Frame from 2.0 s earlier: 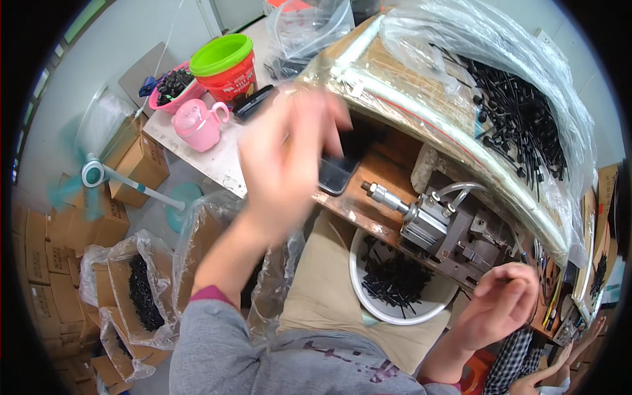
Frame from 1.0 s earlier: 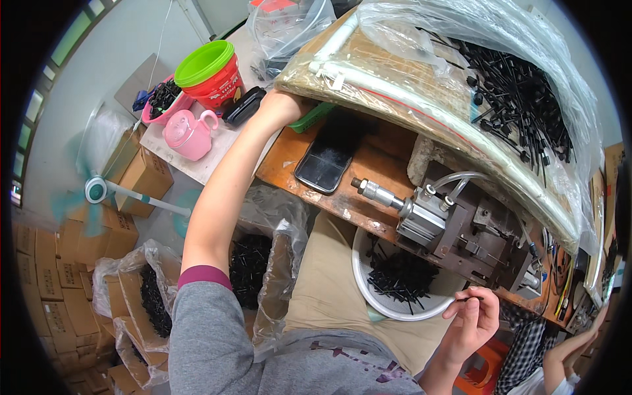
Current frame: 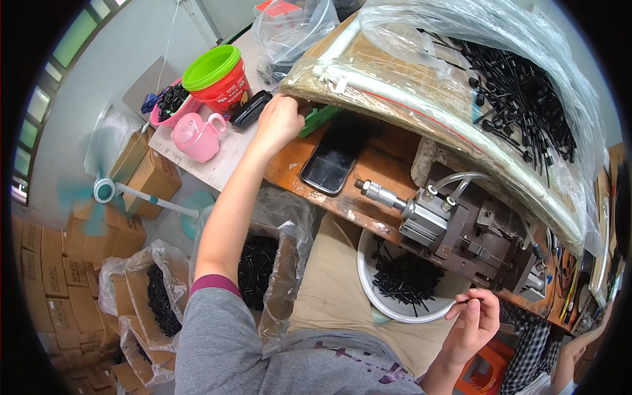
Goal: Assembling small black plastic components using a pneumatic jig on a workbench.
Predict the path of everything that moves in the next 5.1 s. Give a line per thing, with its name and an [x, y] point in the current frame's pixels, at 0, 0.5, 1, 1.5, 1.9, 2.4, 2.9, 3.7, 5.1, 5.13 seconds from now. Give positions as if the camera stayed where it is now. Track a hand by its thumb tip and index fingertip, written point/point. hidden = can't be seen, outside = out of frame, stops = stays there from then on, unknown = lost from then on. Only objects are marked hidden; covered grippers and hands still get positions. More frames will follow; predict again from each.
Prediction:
black plastic stem: [464, 301] [448, 286] [456, 305] [461, 309] [461, 310] [460, 310] [470, 265] [476, 243] hidden hidden
left hand: [297, 111]/[301, 100] [325, 190]/[344, 147] [418, 335]/[437, 320] [421, 337]/[437, 325] [422, 339]/[437, 325] [422, 340]/[439, 324] [441, 305]/[456, 292] [451, 283]/[462, 274] [487, 260]/[502, 215] [483, 270]/[503, 234]
right hand: [468, 301]/[468, 293] [455, 287]/[459, 275] [486, 282]/[470, 284] [489, 288]/[475, 285] [489, 295]/[471, 293] [483, 295]/[472, 290] [469, 294]/[471, 280] [543, 160]/[544, 142] [538, 238]/[530, 220] [528, 253]/[520, 236]

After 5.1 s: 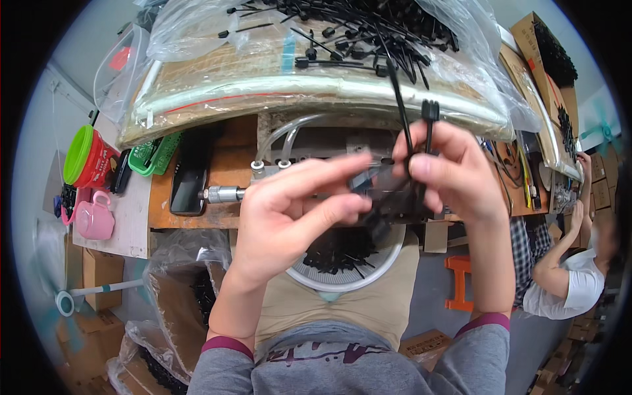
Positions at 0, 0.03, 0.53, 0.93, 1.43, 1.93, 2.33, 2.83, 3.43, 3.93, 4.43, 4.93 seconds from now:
bunch of black plastic stems: [411, 173] [413, 181] [452, 201] [447, 217] [427, 233] [450, 221] [441, 232] [439, 226] [404, 239] hidden hidden hidden
black plastic stem: [369, 182] [377, 187] [362, 200] [364, 189] [365, 209] hidden hidden hidden hidden hidden hidden hidden
black plastic stem: hidden hidden hidden hidden [398, 261] [363, 195] [363, 198] hidden hidden hidden hidden hidden
black plastic stem: hidden hidden hidden hidden hidden [416, 225] [407, 240] [364, 202] [364, 204] hidden hidden hidden
black plastic stem: hidden hidden hidden hidden hidden hidden hidden hidden [405, 226] [363, 206] [362, 186] [350, 281]
black plastic stem: hidden hidden hidden hidden hidden hidden hidden hidden hidden [441, 232] [436, 242] [370, 214]
left hand: [351, 209]/[346, 148] [355, 222]/[362, 169] [353, 252]/[360, 233] [355, 242]/[363, 225] [376, 300]/[389, 271] [359, 245]/[363, 231] [373, 259]/[380, 229] [360, 256]/[364, 234] [382, 269]/[389, 237] [365, 258]/[370, 236] [363, 238]/[362, 224] [343, 301]/[345, 285]
right hand: [415, 149]/[398, 133] [410, 175]/[394, 158] [456, 194]/[442, 180] [451, 215]/[436, 198] [434, 224]/[417, 209] [458, 215]/[442, 201] [444, 231]/[431, 216] [436, 231]/[429, 213] [395, 256]/[397, 242] [416, 240]/[411, 221] [432, 276]/[437, 233] [372, 247]/[377, 233]

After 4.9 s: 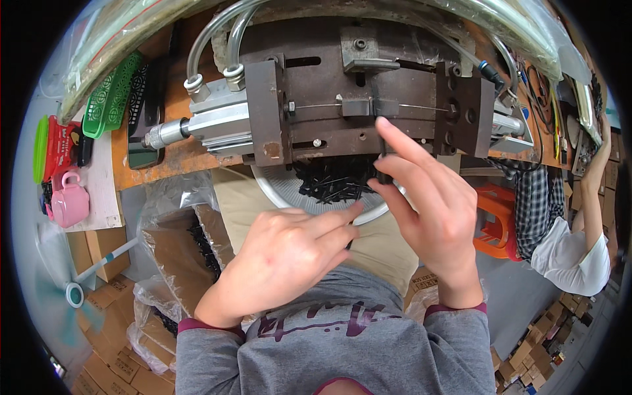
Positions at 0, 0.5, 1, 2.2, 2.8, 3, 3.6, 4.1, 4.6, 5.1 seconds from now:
black plastic stem: [353, 229] [328, 215] [311, 205] hidden hidden hidden hidden hidden hidden hidden
black plastic stem: [379, 138] [375, 122] [378, 200] [347, 254] hidden hidden hidden hidden hidden hidden
left hand: [343, 255]/[345, 236] [326, 188]/[325, 179] [328, 207]/[327, 205] [333, 257]/[352, 249] outside unknown
right hand: [383, 184]/[391, 167] [378, 163]/[383, 155] [363, 235]/[378, 211] [364, 212]/[365, 210] [399, 211]/[401, 195] [379, 232]/[381, 220] [361, 230]/[363, 219] [360, 237]/[360, 221] [350, 237]/[350, 216] [359, 235]/[365, 211]

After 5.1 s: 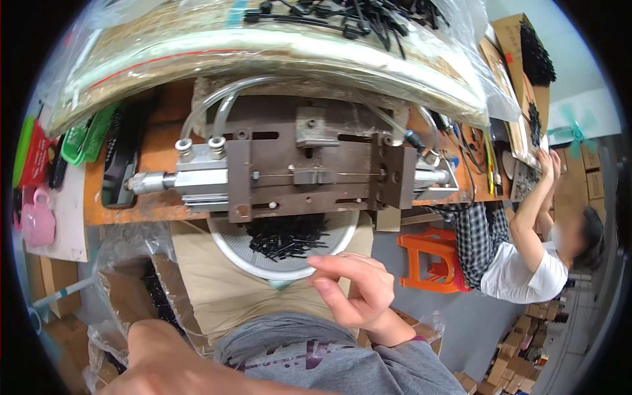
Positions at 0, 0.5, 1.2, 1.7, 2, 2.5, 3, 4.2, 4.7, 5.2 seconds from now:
black plastic stem: hidden hidden hidden outside [379, 110] [317, 182] [315, 166] hidden hidden hidden
bunch of black plastic stems: hidden hidden hidden hidden hidden hidden [399, 43] [358, 222] [404, 216] [388, 223]
black plastic stem: hidden hidden hidden hidden hidden hidden hidden [333, 226] [318, 176] [317, 171]
right hand: [310, 277]/[314, 256] [338, 220]/[344, 199] [331, 26]/[318, 15] outside [391, 75]/[374, 90] [405, 28]/[410, 21] [400, 41]/[400, 20] [358, 225]/[353, 190] [384, 203]/[397, 187] [379, 223]/[385, 201]

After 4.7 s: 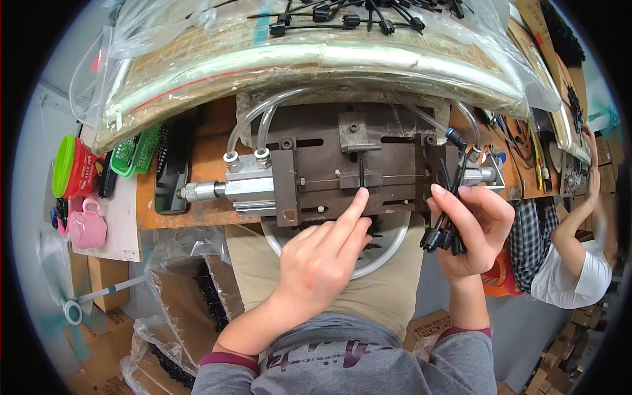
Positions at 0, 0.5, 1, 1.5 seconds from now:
bunch of black plastic stems: [446, 217] [431, 225] [429, 218] [441, 222]
black plastic stem: hidden hidden [390, 209] [362, 174]
right hand: [428, 204]/[437, 188] [423, 225]/[427, 203] [422, 222]/[417, 197] [429, 215]/[435, 195]

